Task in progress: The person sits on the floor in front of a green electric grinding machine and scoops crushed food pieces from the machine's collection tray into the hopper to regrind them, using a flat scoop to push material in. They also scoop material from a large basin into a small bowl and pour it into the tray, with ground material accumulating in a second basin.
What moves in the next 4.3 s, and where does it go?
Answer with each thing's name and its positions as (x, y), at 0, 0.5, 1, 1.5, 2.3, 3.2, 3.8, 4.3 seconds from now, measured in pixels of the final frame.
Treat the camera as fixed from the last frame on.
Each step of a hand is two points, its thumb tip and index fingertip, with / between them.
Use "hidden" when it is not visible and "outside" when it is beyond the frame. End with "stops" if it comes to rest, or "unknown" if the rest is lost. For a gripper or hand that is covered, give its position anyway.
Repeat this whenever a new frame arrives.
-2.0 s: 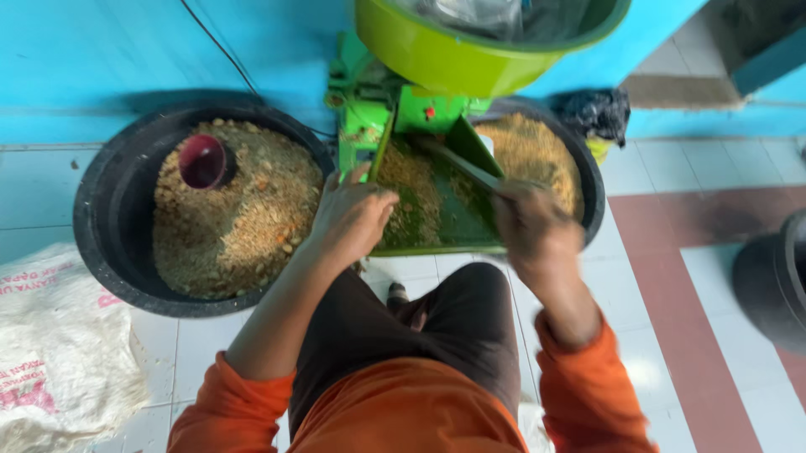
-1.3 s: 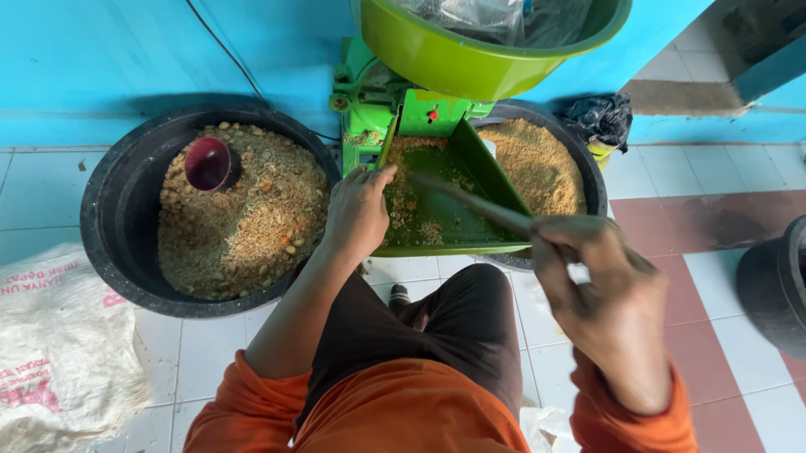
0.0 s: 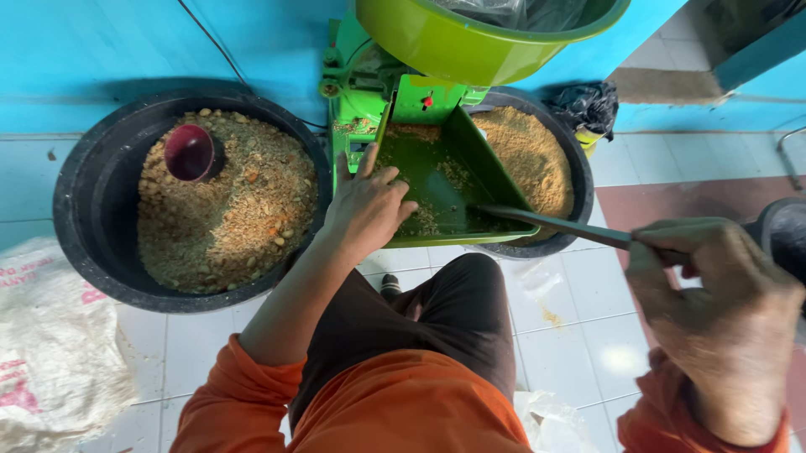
long wooden spatula: (586, 232) (475, 164) (486, 181) (466, 188) (476, 224) (471, 181) (470, 175) (542, 180)
left hand: (407, 208)/(395, 195) (394, 198)/(395, 179) (393, 199)/(394, 176) (394, 202)/(391, 183) (363, 185)/(371, 157) (380, 192)/(384, 151) (381, 190)/(382, 151) (377, 183)/(375, 149)
right hand: (636, 252)/(659, 252) (498, 192)/(502, 186) (521, 213)/(528, 208) (490, 220)/(498, 215) (542, 266)/(546, 243) (492, 210)/(503, 207) (493, 212)/(496, 204) (622, 224)/(632, 227)

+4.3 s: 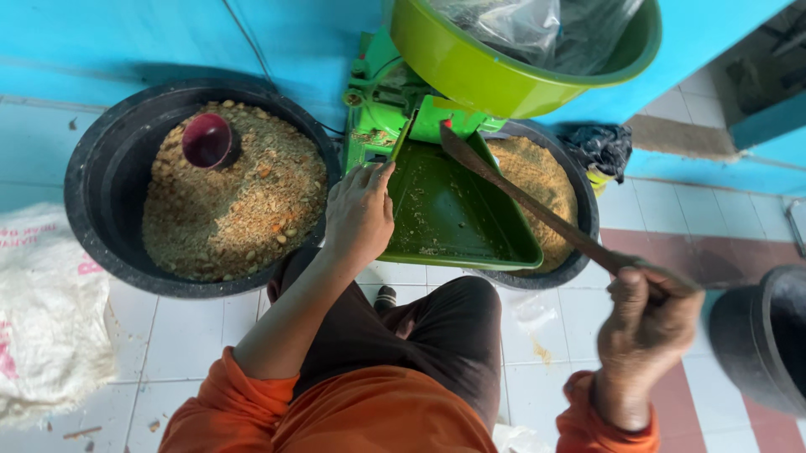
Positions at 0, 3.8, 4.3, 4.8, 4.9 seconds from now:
large black basin of coarse crumbs: (201, 189) (158, 230) (211, 183) (217, 177) (218, 177)
left hand: (386, 195)/(388, 161) (223, 263)/(196, 248) (267, 272)/(250, 265) (268, 281)/(252, 278) (266, 283)/(257, 285)

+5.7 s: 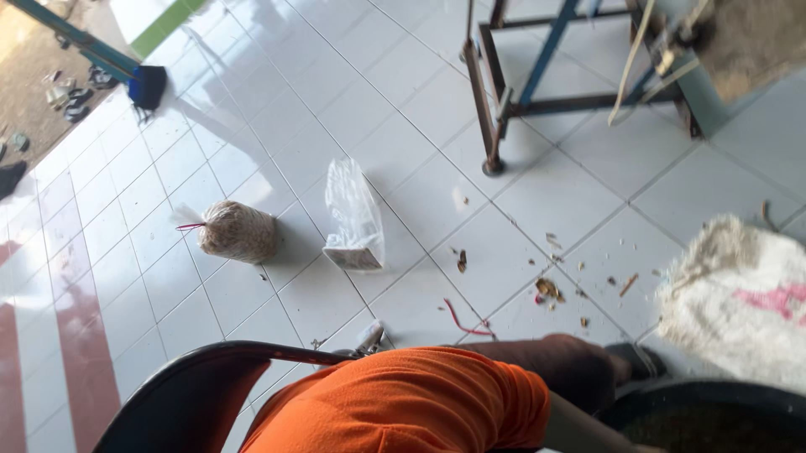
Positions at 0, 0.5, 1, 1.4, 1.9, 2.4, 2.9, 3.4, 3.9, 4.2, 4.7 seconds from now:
small maroon bowl: outside outside outside outside (639, 425) (725, 444) outside outside (673, 425) (661, 425) (648, 429)
large black basin of coarse crumbs: (705, 422) outside outside outside outside outside outside outside outside outside outside
left hand: outside outside (703, 444)/(739, 405) (699, 422)/(736, 391) (716, 422)/(741, 385) (712, 423)/(734, 383) (731, 436)/(752, 395) (712, 450)/(740, 413) (714, 438)/(740, 401) (723, 448)/(747, 412) (727, 452)/(750, 420)

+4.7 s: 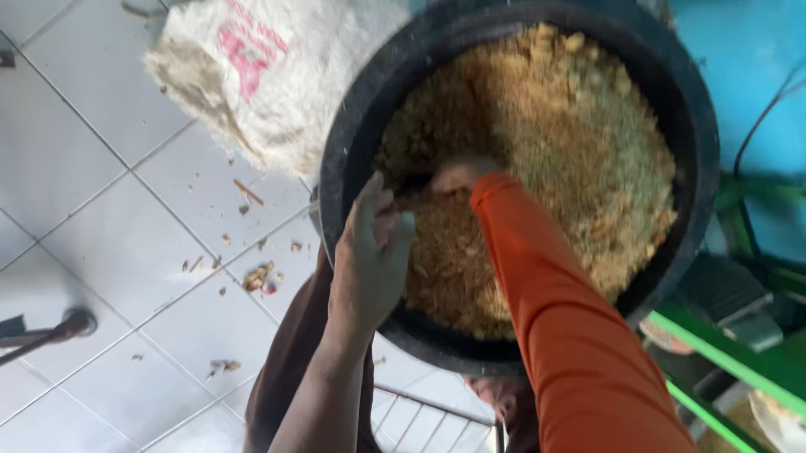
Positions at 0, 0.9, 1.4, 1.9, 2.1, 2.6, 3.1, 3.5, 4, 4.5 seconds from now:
small maroon bowl: (416, 184) (497, 243) (534, 275) (561, 329) (570, 348) (554, 391) outside outside outside outside
large black basin of coarse crumbs: (519, 180) (490, 205) stops
left hand: (404, 219)/(375, 175) (557, 277)/(554, 217) (625, 294)/(606, 198) (684, 394)/(696, 260) (689, 419)/(739, 320) outside/(649, 329) outside outside outside outside
right hand: (412, 199)/(410, 180) (564, 240)/(533, 209) (613, 265)/(570, 218) (657, 298)/(601, 248) (668, 312)/(612, 255) (701, 372)/(601, 301) outside outside outside outside

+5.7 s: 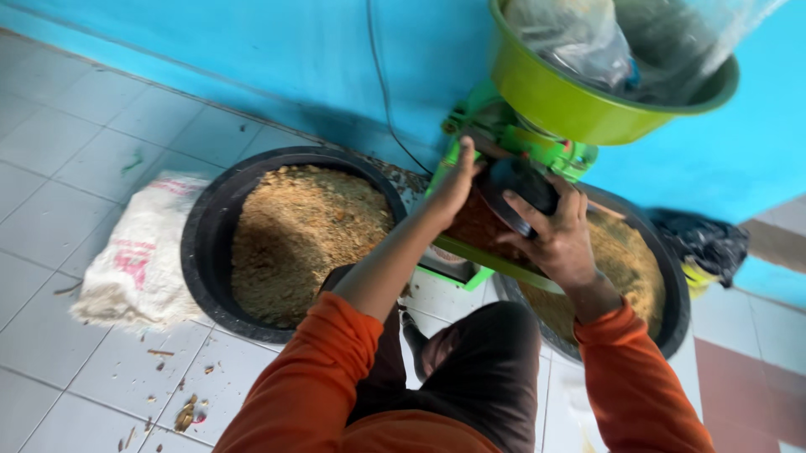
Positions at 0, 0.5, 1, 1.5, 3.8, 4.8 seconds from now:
long wooden spatula: (481, 145) (481, 145) (481, 145) (481, 145) (481, 145) (539, 171)
small maroon bowl: (519, 191) (538, 188) (545, 188) (436, 135) hidden (284, 234)
left hand: (475, 124)/(481, 130) (471, 131)/(486, 142) (491, 169)/(495, 145) (384, 144)/(377, 112) (312, 172)/(305, 154) (470, 222)/(470, 212)
right hand: (502, 242)/(509, 195) (518, 247)/(543, 198) (525, 250)/(558, 195) (513, 223)/(525, 180) (454, 218)/(445, 207) (651, 191)/(648, 192)

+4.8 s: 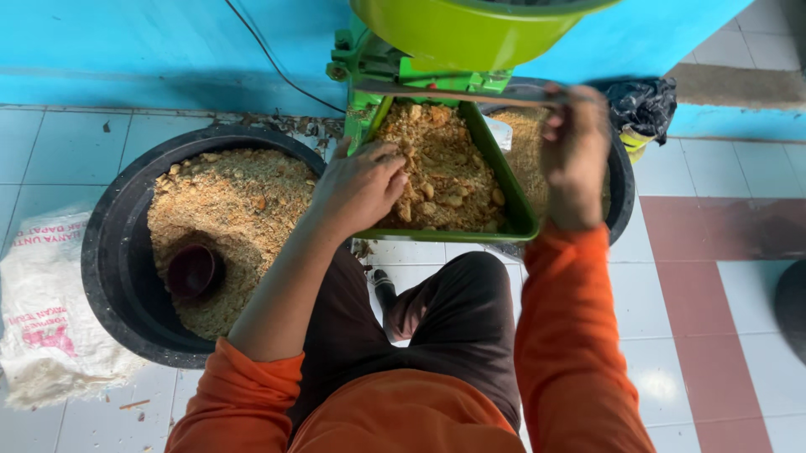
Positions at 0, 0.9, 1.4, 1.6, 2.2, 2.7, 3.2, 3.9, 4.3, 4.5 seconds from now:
long wooden spatula: (460, 96) (508, 146) (493, 148) (480, 146) (478, 145) (513, 151) (495, 156) (487, 156) (481, 156) (485, 168)
left hand: (403, 177)/(400, 163) (412, 109)/(416, 100) (391, 116)/(406, 112) (379, 140)/(380, 148) (389, 173)/(388, 169) (412, 193)/(403, 178) (414, 202)/(412, 187) (411, 201)/(415, 186) (410, 202)/(424, 191) (411, 202)/(427, 190)
right hand: (582, 84)/(578, 86) (525, 139)/(558, 138) (528, 163)/(556, 160) (490, 169)/(519, 163) (521, 151)/(548, 148) (560, 153)/(591, 150) (517, 170)/(545, 166) (515, 166)/(538, 163) (499, 188)/(526, 181) (503, 186)/(531, 186)

